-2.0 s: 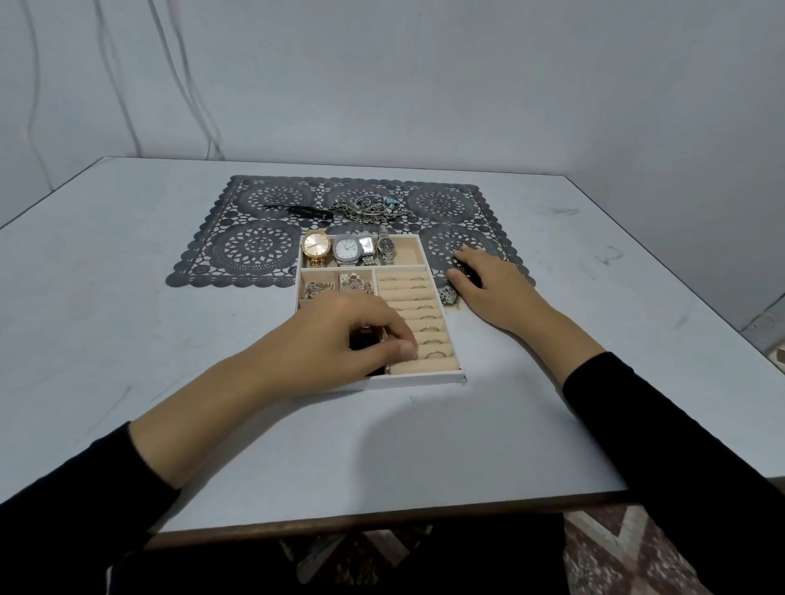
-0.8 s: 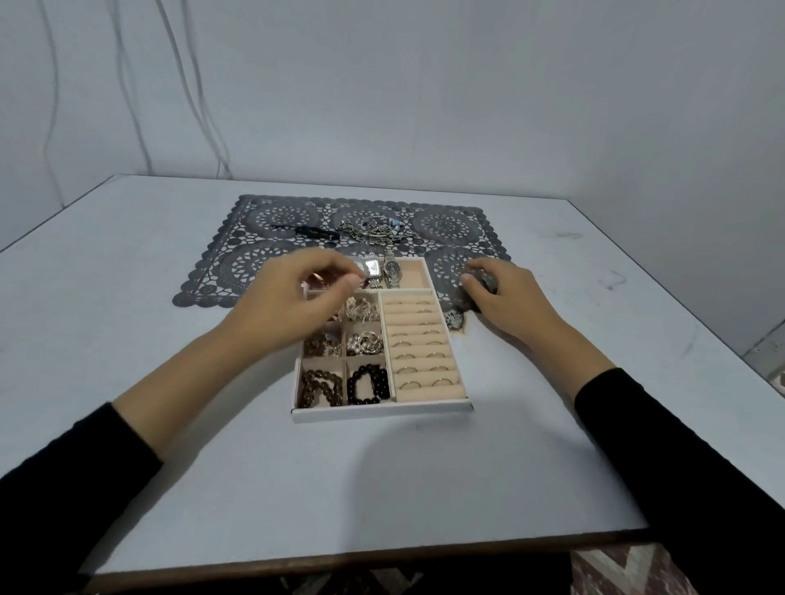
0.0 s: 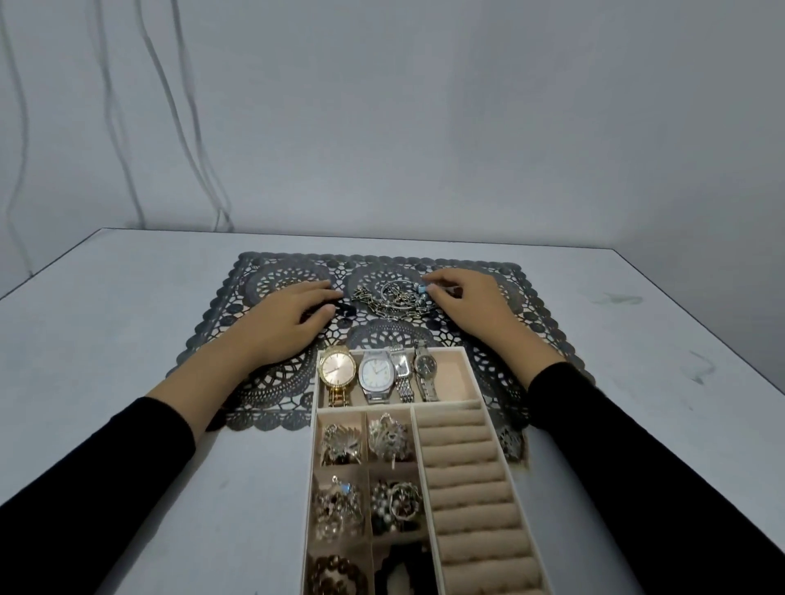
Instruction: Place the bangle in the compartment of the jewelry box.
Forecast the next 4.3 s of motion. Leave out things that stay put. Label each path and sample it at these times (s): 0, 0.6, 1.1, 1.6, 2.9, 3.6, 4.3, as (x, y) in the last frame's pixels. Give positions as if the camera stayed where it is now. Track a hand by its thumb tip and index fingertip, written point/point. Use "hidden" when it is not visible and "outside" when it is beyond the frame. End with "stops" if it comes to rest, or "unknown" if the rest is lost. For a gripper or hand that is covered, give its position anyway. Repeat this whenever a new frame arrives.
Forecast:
silver bangle with turquoise bead: (404, 296) (406, 295) (416, 295) (449, 283) (452, 280) (452, 274) (445, 282)
black cord bracelet: (340, 309) (340, 309) (340, 309) (340, 309) (340, 310) (336, 296) (323, 296)
left hand: (334, 306)/(343, 289) (356, 298)/(371, 284) (347, 294)/(366, 290) (316, 286)/(329, 281) (315, 306)/(321, 298) (317, 295)/(317, 296) (297, 293)/(299, 292)
right hand: (429, 285)/(423, 276) (426, 283)/(413, 282) (431, 284)/(417, 284) (461, 276)/(459, 266) (468, 276)/(468, 265) (471, 271)/(473, 257) (478, 276)/(479, 256)

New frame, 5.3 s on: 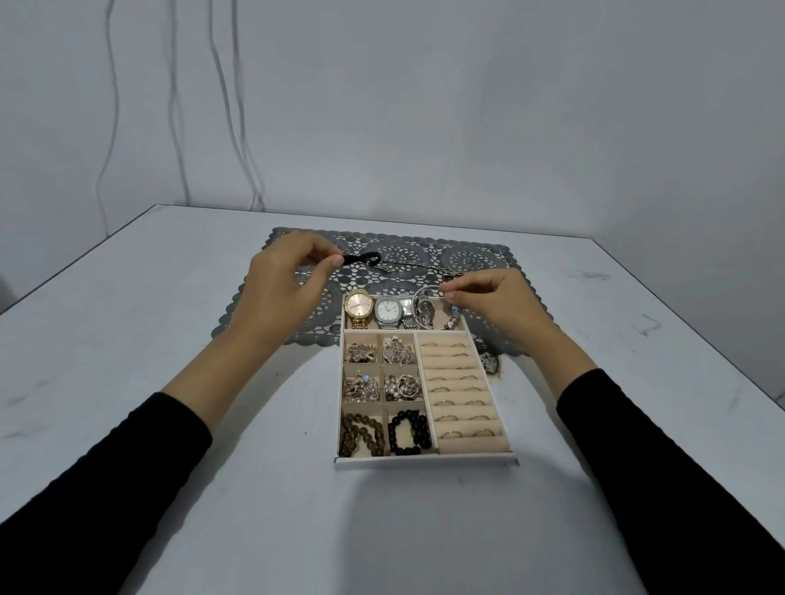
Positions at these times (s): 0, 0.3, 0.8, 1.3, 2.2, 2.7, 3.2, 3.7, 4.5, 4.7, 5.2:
black cord bracelet: (357, 259) (361, 263) (365, 269) (395, 301) (395, 323) (387, 323) stops
left hand: (337, 258)/(336, 256) (340, 264)/(339, 260) (345, 268)/(343, 265) (378, 300)/(378, 295) (369, 322)/(388, 316) (341, 268)/(351, 259) (359, 269)/(368, 264) (368, 269)/(382, 265) (345, 257)/(371, 255) (346, 255)/(370, 252) (333, 252)/(357, 249)
right hand: (447, 300)/(443, 287) (443, 300)/(436, 285) (460, 283)/(453, 272) (478, 324)/(476, 301) (478, 323)/(478, 303) (484, 294)/(484, 281) (469, 274)/(460, 269) (453, 263)/(445, 260) (412, 273)/(409, 272) (417, 274)/(410, 269) (431, 275)/(428, 270)

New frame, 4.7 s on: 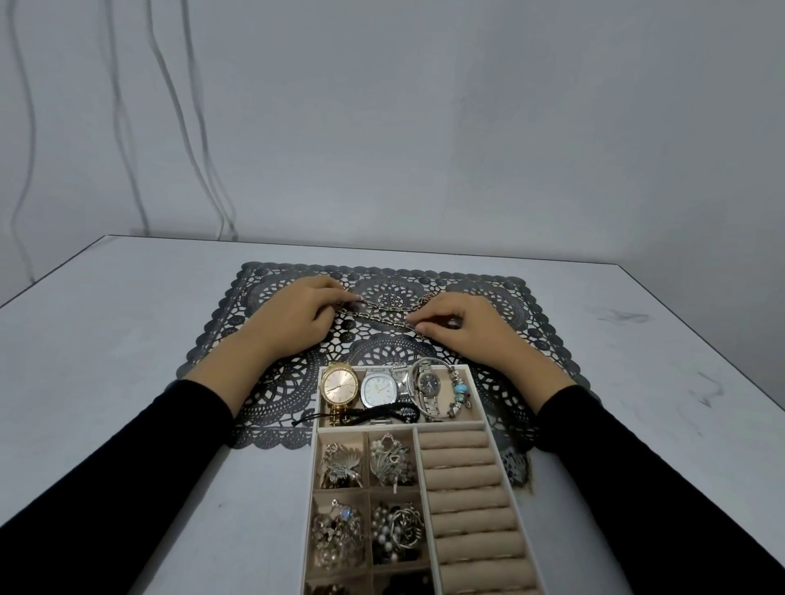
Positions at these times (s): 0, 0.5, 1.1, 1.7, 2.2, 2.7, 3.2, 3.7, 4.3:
silver chain necklace: (384, 315) (385, 314) (385, 315) (375, 314) (388, 310) (393, 312) (396, 306) (408, 315) (427, 390)
left hand: (328, 302)/(358, 295) (312, 299)/(342, 293) (293, 301)/(316, 306) (297, 309)/(306, 302) (306, 311)/(308, 306) (307, 309)/(314, 300) (300, 304)/(304, 301) (284, 314)/(288, 305) (282, 385)/(287, 375)
right hand: (417, 327)/(407, 319) (434, 327)/(431, 321) (463, 313)/(460, 312) (451, 303)/(443, 296) (474, 309)/(468, 303) (478, 311)/(474, 309) (492, 306)/(487, 303) (533, 309)/(529, 303) (559, 363)/(556, 361)

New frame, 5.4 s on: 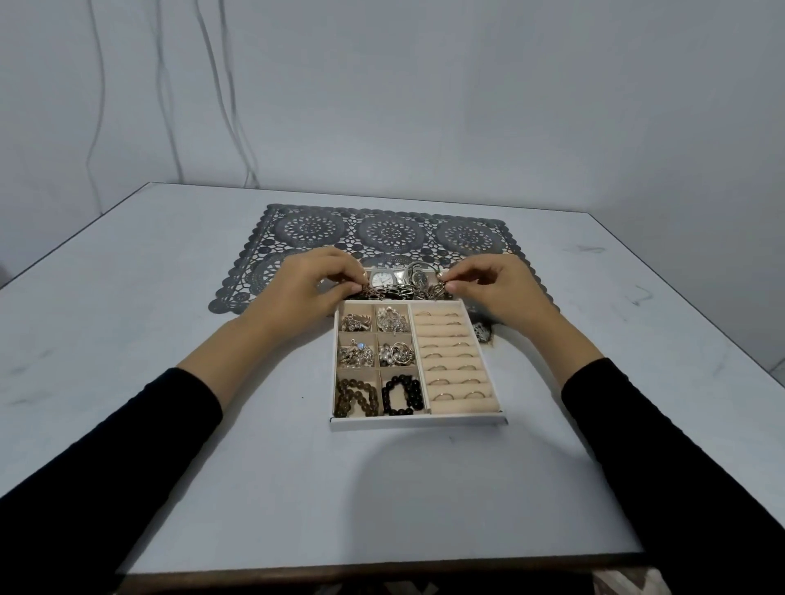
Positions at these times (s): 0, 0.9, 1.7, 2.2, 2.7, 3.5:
white jewelry box with beige compartments: (408, 340) (408, 340) (408, 340) (408, 340) (409, 338) (397, 325)
left hand: (355, 287)/(365, 281) (358, 291)/(367, 283) (329, 294)/(338, 280) (350, 292)/(356, 286) (347, 296)/(338, 260) (337, 284)/(338, 257)
right hand: (446, 286)/(444, 278) (440, 291)/(442, 285) (452, 290)/(446, 280) (451, 292)/(445, 283) (455, 301)/(459, 273) (444, 285)/(447, 268)

